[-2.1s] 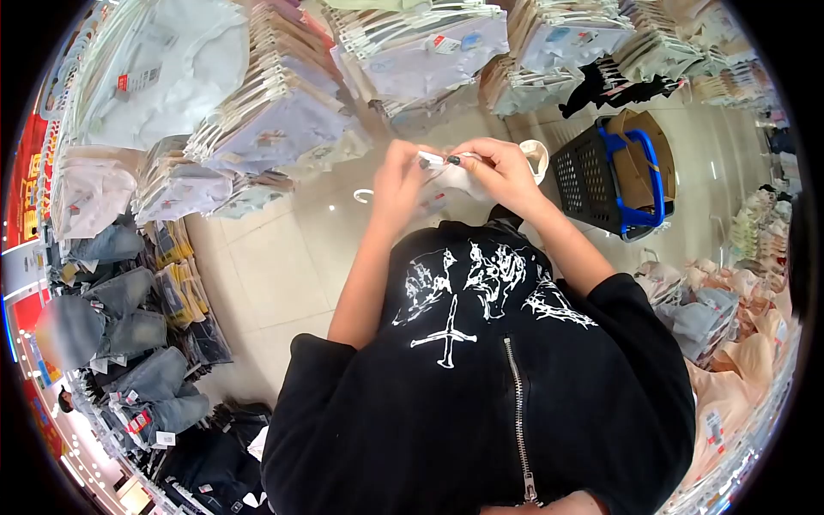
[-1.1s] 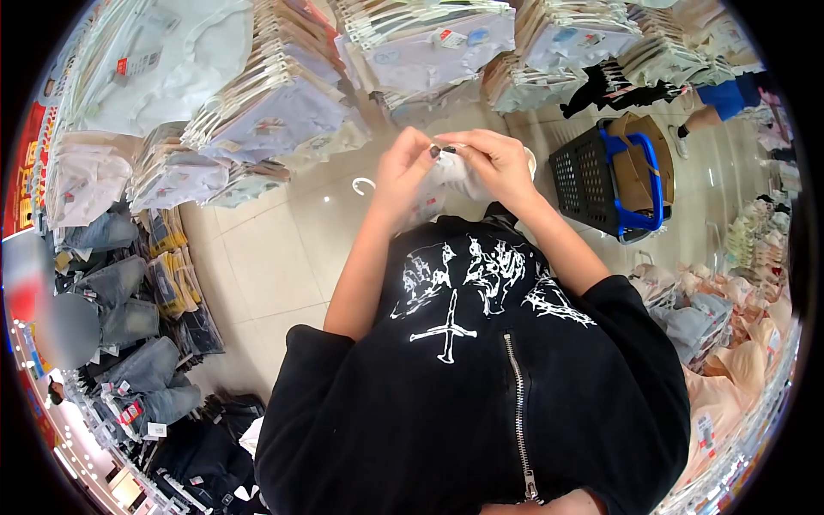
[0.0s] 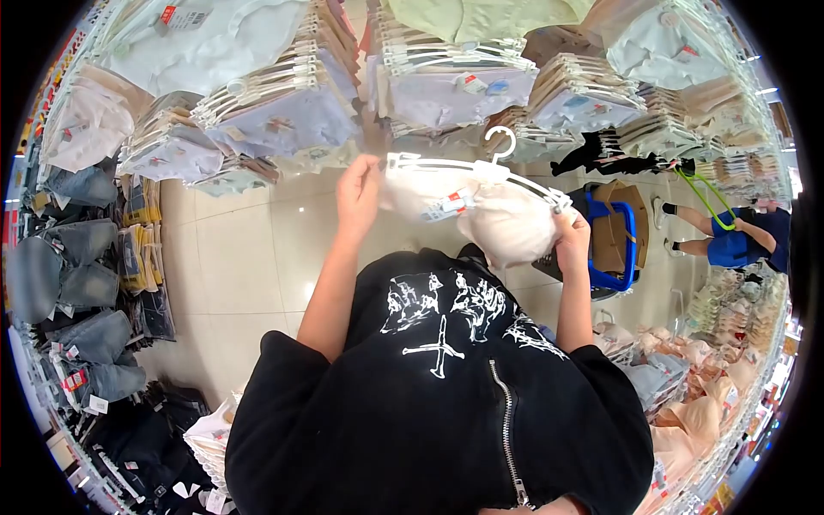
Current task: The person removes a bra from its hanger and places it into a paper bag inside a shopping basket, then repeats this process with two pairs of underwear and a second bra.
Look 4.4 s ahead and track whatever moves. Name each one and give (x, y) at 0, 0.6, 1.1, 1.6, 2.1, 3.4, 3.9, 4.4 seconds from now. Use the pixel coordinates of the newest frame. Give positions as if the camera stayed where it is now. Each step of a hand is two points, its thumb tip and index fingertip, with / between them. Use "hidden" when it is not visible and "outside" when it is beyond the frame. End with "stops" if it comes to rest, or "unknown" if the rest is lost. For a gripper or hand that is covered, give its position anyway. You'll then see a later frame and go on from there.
cream bra on white hanger: (474, 209) (397, 189) (426, 203) (444, 202) (481, 206) (636, 342) (629, 351) (634, 330)
left hand: (379, 171)/(382, 169) (447, 174)/(443, 170) (437, 163)/(437, 161) (447, 170)/(443, 161) (450, 152)/(446, 155) (666, 287)/(641, 304) (657, 310)/(646, 322) (647, 297)/(645, 307)
right hand: (553, 213)/(553, 204) (460, 184)/(459, 167) (458, 172)/(455, 165) (464, 183)/(463, 170) (553, 201)/(566, 186) (629, 395)/(629, 394) (599, 408)/(598, 403) (611, 389)/(609, 386)

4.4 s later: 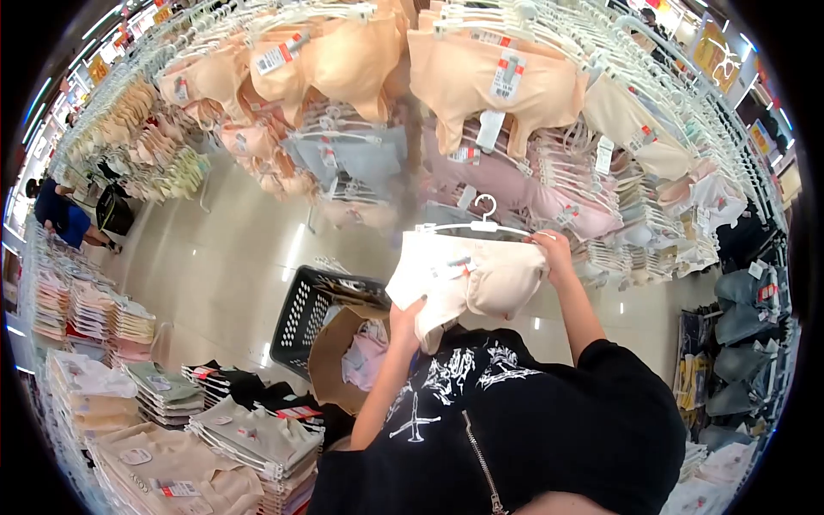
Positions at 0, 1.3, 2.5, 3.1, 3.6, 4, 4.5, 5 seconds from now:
cream bra on white hanger: (466, 274) (509, 204) (494, 224) (512, 258) (507, 252) (504, 248) (497, 261) (512, 255)
left hand: (424, 300)/(415, 284) (433, 299)/(439, 292) (433, 297)/(438, 302) (438, 304)/(443, 298) (439, 305)/(444, 297) (437, 314)/(445, 301) (446, 323)/(455, 316) (435, 328)/(441, 313)
right hand: (535, 234)/(531, 236) (590, 173)/(587, 170) (569, 186)/(566, 183) (561, 217)/(558, 219) (568, 225)/(561, 227) (561, 223)/(557, 222) (550, 230)/(545, 230) (538, 239)/(537, 239)

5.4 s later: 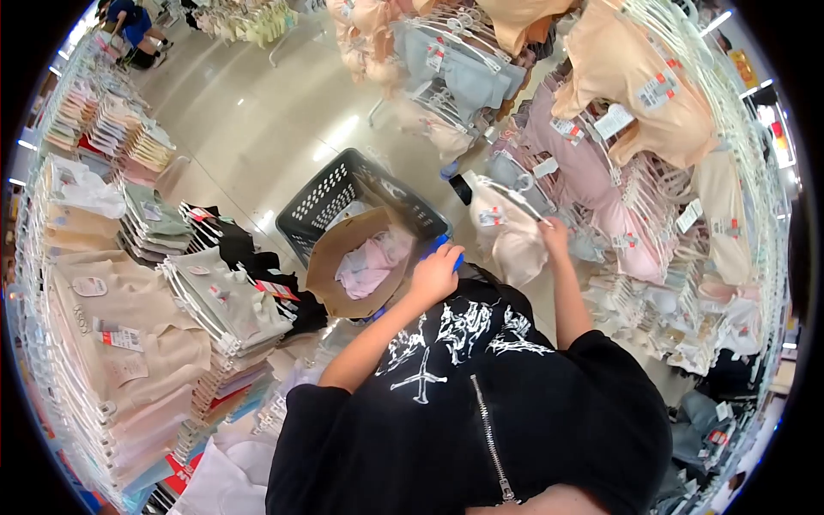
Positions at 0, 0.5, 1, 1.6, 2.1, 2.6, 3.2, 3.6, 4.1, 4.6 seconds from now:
cream bra on white hanger: (506, 230) (441, 141) (430, 136) (424, 128) stops
dark shopping basket with blue handle: (360, 221) (358, 206) (359, 202) (357, 196) (354, 201) (351, 208) (347, 218) stops
pale blue bra: hidden hidden hidden hidden hidden hidden hidden hidden (354, 231) (378, 221)
left hand: (452, 272)/(461, 253) (459, 262)/(456, 237) (455, 260)/(445, 233) (451, 253)/(439, 230) (451, 252)/(437, 227) (448, 243)/(436, 227) (361, 255)/(356, 258) (354, 253)/(348, 251) (347, 245)/(347, 254) (390, 235)/(383, 238)
right hand: (540, 224)/(539, 221) (460, 129)/(461, 125) (454, 135)/(456, 129) (435, 113)/(439, 93) (437, 115)/(432, 96) (436, 113)/(433, 92) (428, 138)/(416, 118) (415, 197)/(412, 194) (403, 199)/(400, 194) (397, 190)/(398, 185)

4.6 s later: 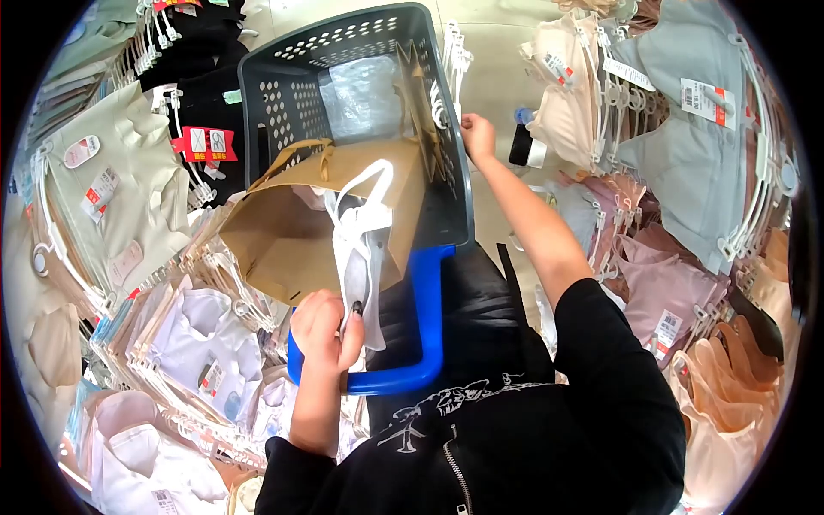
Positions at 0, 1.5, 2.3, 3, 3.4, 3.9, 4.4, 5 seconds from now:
pale blue bra: (360, 257) outside outside outside outside outside outside outside
white plastic clip hanger: (455, 75) hidden outside (483, 415) outside outside outside outside
right hand: (454, 125)/(462, 118) outside unknown

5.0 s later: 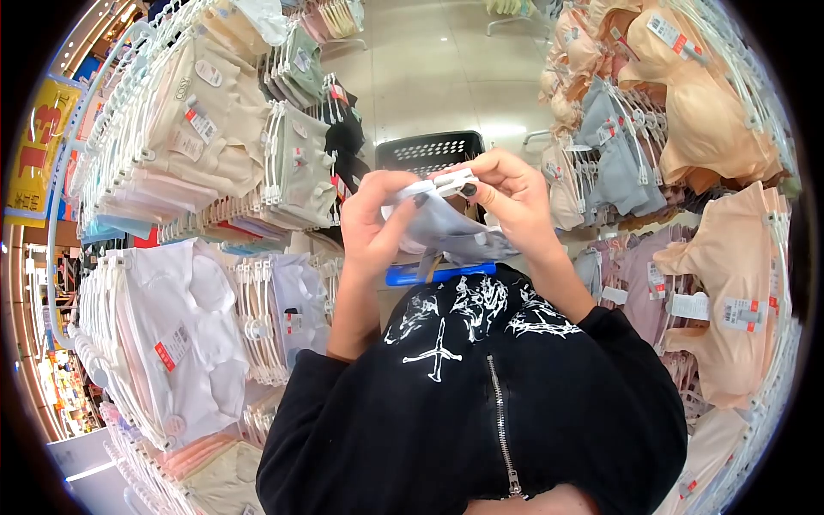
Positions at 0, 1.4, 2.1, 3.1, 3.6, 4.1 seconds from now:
pale blue bra: (445, 228) (437, 237) (389, 220) (408, 208) (461, 230) (459, 217)
white plastic clip hanger: (448, 184) (439, 207) (394, 183) (392, 168) (410, 214) (428, 202)
left hand: (412, 203)/(413, 188) (402, 209)/(400, 196) (291, 207)/(283, 199) (297, 207)/(302, 204) (441, 210)/(438, 188) (426, 198)/(427, 190)
right hand: (470, 182)/(462, 174) (463, 177)/(457, 146) (477, 195)/(481, 180) (496, 177)/(491, 169) (457, 212)/(458, 208) (479, 194)/(474, 189)

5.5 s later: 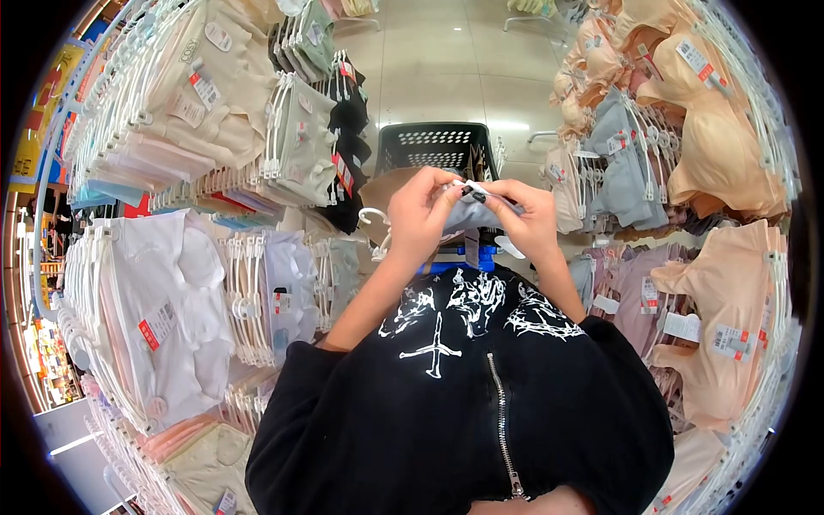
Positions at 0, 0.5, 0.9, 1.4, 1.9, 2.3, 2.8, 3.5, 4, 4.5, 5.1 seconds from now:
pale blue bra: (469, 216) (478, 209) (456, 196) (463, 207) (519, 189) (595, 220) (541, 271) (473, 407) (500, 470) (521, 471) (513, 477)
white plastic clip hanger: (425, 206) (430, 182) (456, 145) (464, 148) (532, 152) (625, 223) (579, 296) (509, 446) (519, 486) (558, 472) (539, 481)
left hand: (459, 188)/(456, 184) (385, 167)/(390, 146) (341, 181)/(351, 181) (341, 176)/(349, 180) (414, 165)/(421, 163) (577, 198)/(584, 194) (542, 230)/(549, 232) (488, 379)/(497, 370) (522, 452)/(522, 447) (528, 457)/(535, 451) (505, 466)/(512, 458)
right hand: (488, 201)/(482, 186) (514, 179)/(510, 171) (558, 169)/(551, 162) (565, 175)/(557, 168) (604, 183)/(601, 171) (608, 214)/(610, 192) (561, 258)/(565, 249) (510, 402)/(528, 395) (526, 485)/(533, 479) (547, 486)/(547, 474) (542, 488)/(537, 481)

